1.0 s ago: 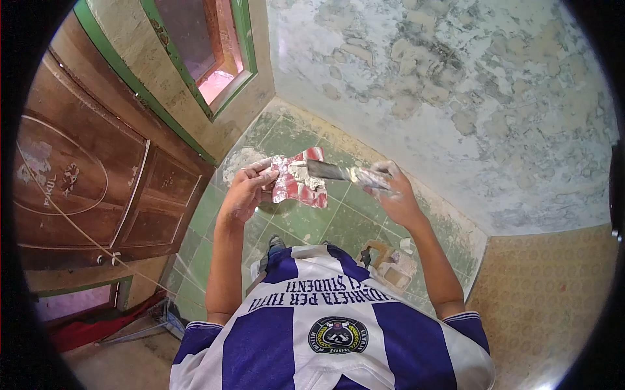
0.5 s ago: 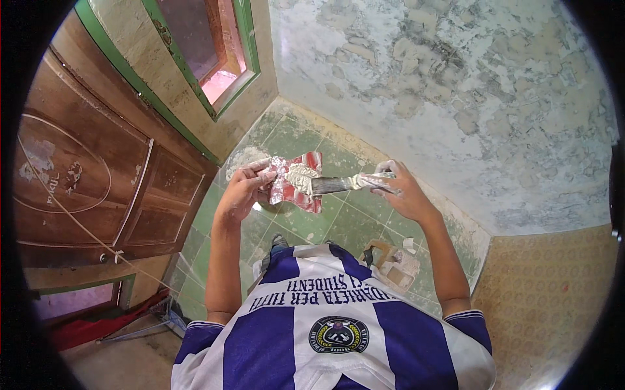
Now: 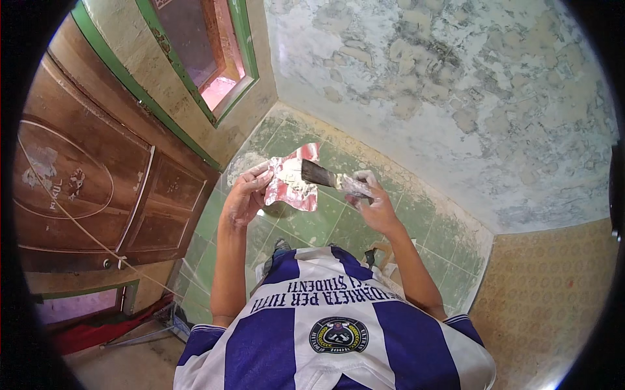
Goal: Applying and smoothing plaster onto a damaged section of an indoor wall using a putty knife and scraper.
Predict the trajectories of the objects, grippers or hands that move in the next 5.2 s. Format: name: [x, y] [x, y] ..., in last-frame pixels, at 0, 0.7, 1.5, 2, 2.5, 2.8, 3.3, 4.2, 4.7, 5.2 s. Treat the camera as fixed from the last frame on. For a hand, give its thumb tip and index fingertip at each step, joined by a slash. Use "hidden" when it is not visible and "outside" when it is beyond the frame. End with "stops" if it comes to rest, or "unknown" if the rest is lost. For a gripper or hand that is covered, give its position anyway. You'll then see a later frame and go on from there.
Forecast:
wide red scraper: [288, 178] [289, 180] [291, 162] [290, 179] [274, 160] [275, 150] [287, 151] [306, 161] [336, 173] [360, 200]
narrow metal putty knife: [337, 180] [337, 193] [319, 189] [353, 169] [372, 178] [341, 187] [347, 179] [391, 186] [380, 199] [406, 206]
left hand: [270, 175]/[279, 163] [272, 176]/[282, 164] [282, 178]/[273, 165] [268, 171]/[277, 160] [249, 166]/[254, 152] [259, 165]/[254, 150] [268, 169]/[262, 147] [284, 159]/[287, 146] [314, 178]/[308, 159] [345, 191]/[348, 180]
right hand: [355, 200]/[351, 185] [353, 196]/[347, 206] [340, 202]/[337, 201] [362, 191]/[361, 174] [380, 193]/[380, 182] [367, 199]/[360, 199] [366, 191]/[356, 187] [404, 202]/[398, 192] [396, 214]/[391, 212] [421, 218]/[419, 208]

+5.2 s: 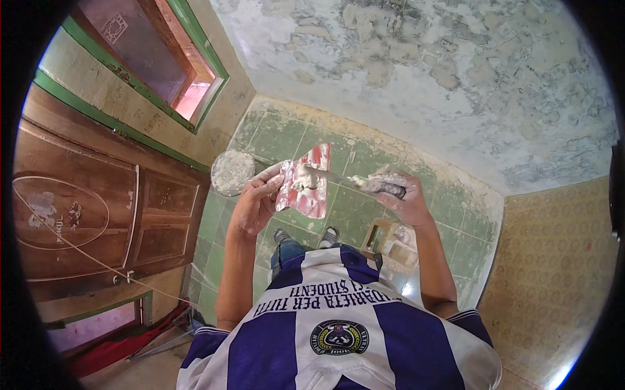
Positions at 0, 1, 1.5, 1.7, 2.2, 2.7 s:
wide red scraper: [301, 182] [313, 166] [313, 187] [303, 183] [299, 155] [275, 147]
narrow metal putty knife: [355, 181] [349, 191] [363, 181] [372, 183] [356, 185] [334, 160]
left hand: [278, 176]/[287, 163] [293, 178]/[282, 162] [291, 180]/[300, 166] [280, 179]/[289, 164] [274, 168]/[263, 152] [249, 148]/[253, 135]
right hand: [375, 193]/[374, 181] [374, 203]/[364, 201] [384, 201]/[385, 183] [388, 202]/[391, 182] [379, 197]/[369, 194] [353, 176]/[348, 162]

